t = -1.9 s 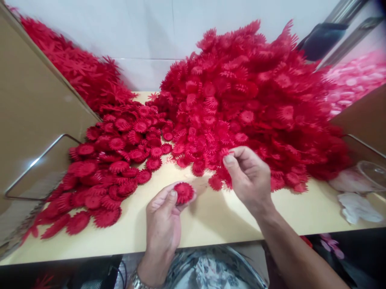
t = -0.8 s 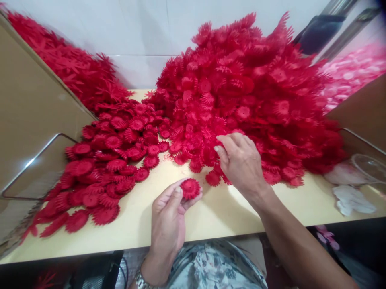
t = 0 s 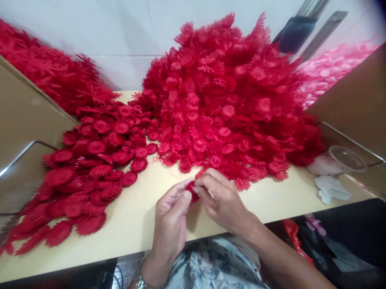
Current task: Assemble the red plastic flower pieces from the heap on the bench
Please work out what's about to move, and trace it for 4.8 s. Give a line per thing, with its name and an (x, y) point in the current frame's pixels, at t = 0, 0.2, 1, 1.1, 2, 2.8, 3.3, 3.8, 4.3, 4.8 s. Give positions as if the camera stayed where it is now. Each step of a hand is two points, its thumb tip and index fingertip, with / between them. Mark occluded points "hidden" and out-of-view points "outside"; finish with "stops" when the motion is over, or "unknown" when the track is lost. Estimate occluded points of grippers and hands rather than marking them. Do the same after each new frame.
stack of red plastic flower pieces: (192, 192) (191, 196) (176, 196) (175, 196) (171, 195) (161, 199) (162, 194) (151, 168) (163, 200) (180, 195)
red plastic flower piece: hidden hidden (195, 182) (193, 184) (190, 190) (189, 193) (175, 182) hidden hidden hidden
red plastic flower piece: hidden hidden hidden hidden hidden hidden (199, 205) (200, 177) hidden hidden
left hand: (192, 189)/(190, 180) (193, 191)/(190, 185) (185, 192)/(187, 191) (189, 192)/(188, 191) (185, 192)/(185, 186) (172, 196)/(175, 193) (174, 187)/(175, 199) (167, 161)/(166, 156) (164, 188)/(169, 186) (180, 187)/(182, 179)
right hand: (199, 186)/(196, 194) (198, 188)/(198, 197) (194, 178)/(199, 187) (193, 182)/(197, 191) (192, 185)/(194, 194) (190, 192)/(196, 200) (192, 186)/(209, 201) (204, 168)/(203, 167) (200, 166)/(201, 173) (211, 132)/(204, 133)

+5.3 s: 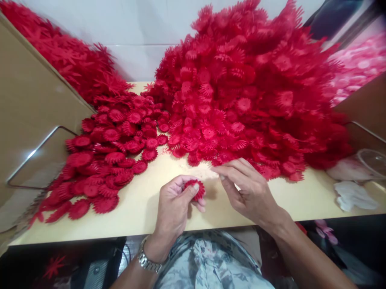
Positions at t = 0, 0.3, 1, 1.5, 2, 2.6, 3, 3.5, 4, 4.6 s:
stack of red plastic flower pieces: (195, 189) (200, 198) (191, 196) (194, 198) (197, 196) (198, 201) (189, 191) (197, 202) (196, 194) (198, 204)
left hand: (202, 183)/(199, 183) (207, 179)/(203, 195) (200, 186)/(196, 196) (200, 184)/(201, 200) (201, 192)/(201, 197) (198, 189)/(198, 204) (198, 186)/(196, 190) (201, 183)/(200, 199) (202, 191)/(200, 189) (201, 187)/(202, 201)
right hand: (224, 177)/(211, 173) (210, 189)/(210, 183) (223, 162)/(217, 150) (197, 198)/(204, 195) (227, 159)/(223, 159) (205, 186)/(207, 194) (237, 147)/(234, 137) (196, 195)/(202, 196) (240, 152)/(237, 146) (203, 194)/(203, 199)

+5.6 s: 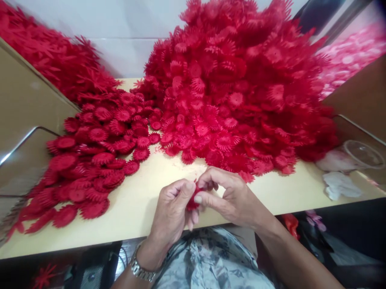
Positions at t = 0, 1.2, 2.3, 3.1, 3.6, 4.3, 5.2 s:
stack of red plastic flower pieces: (193, 200) (199, 189) (198, 185) (194, 193) (199, 192) (198, 191) (193, 194)
left hand: (197, 183)/(198, 199) (199, 174)/(206, 189) (205, 181)/(207, 193) (197, 175)/(195, 197) (201, 187)/(202, 194) (197, 184)/(201, 197) (194, 178)/(193, 200)
right hand: (198, 193)/(202, 193) (202, 184)/(204, 188) (206, 180)/(206, 186) (197, 190)/(204, 193) (249, 125)/(247, 127) (203, 181)/(206, 189) (193, 193)/(200, 194)

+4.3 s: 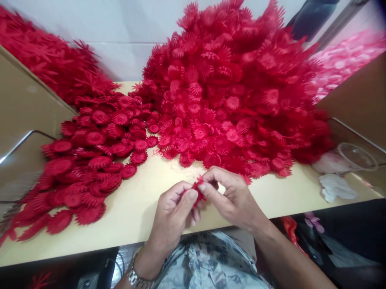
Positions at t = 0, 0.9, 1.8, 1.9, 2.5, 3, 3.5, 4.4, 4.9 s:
stack of red plastic flower pieces: (195, 195) (190, 198) (191, 197) (190, 196) (185, 199) (191, 197) (192, 193) (186, 193) (185, 202)
left hand: (194, 188)/(198, 201) (191, 182)/(190, 205) (192, 194)/(194, 200) (192, 192)/(192, 197) (188, 186)/(189, 207) (190, 194)/(196, 209) (189, 190)/(192, 200) (188, 185)/(190, 193) (184, 187)/(186, 208)
right hand: (200, 186)/(203, 193) (190, 198)/(197, 198) (245, 123)/(242, 128) (248, 117)/(245, 119) (186, 204)/(196, 205) (203, 187)/(204, 197) (246, 124)/(244, 125) (195, 188)/(188, 190) (190, 198)/(190, 199)

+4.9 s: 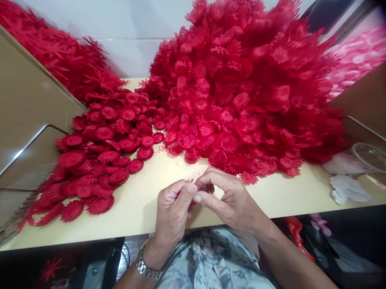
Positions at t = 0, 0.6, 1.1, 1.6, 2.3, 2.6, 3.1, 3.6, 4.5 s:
stack of red plastic flower pieces: (191, 197) (196, 184) (199, 179) (199, 177) (192, 174) (191, 176) (196, 181) (188, 134) hidden
left hand: (191, 182)/(192, 203) (198, 181)/(199, 181) (204, 168)/(200, 184) (203, 175)/(205, 186) (198, 173)/(198, 176) (194, 173)/(193, 183) (195, 169)/(196, 189) (195, 132)/(197, 136) (201, 110)/(209, 108)
right hand: (196, 193)/(196, 193) (253, 115)/(246, 113) (211, 173)/(207, 169) (210, 165)/(207, 175) (228, 114)/(222, 111) (230, 120)/(227, 117) (200, 179)/(200, 184) (232, 111)/(229, 117) (251, 130)/(245, 125)

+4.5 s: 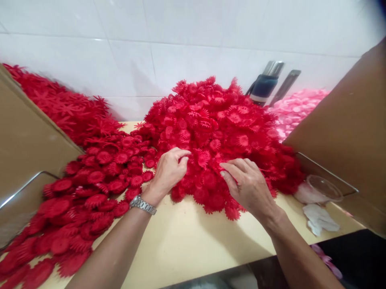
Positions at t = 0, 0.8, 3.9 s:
left hand: (184, 156)/(192, 153) outside/(20, 287) unknown
right hand: (224, 172)/(220, 167) (150, 223)/(146, 224) (322, 184)/(319, 187)

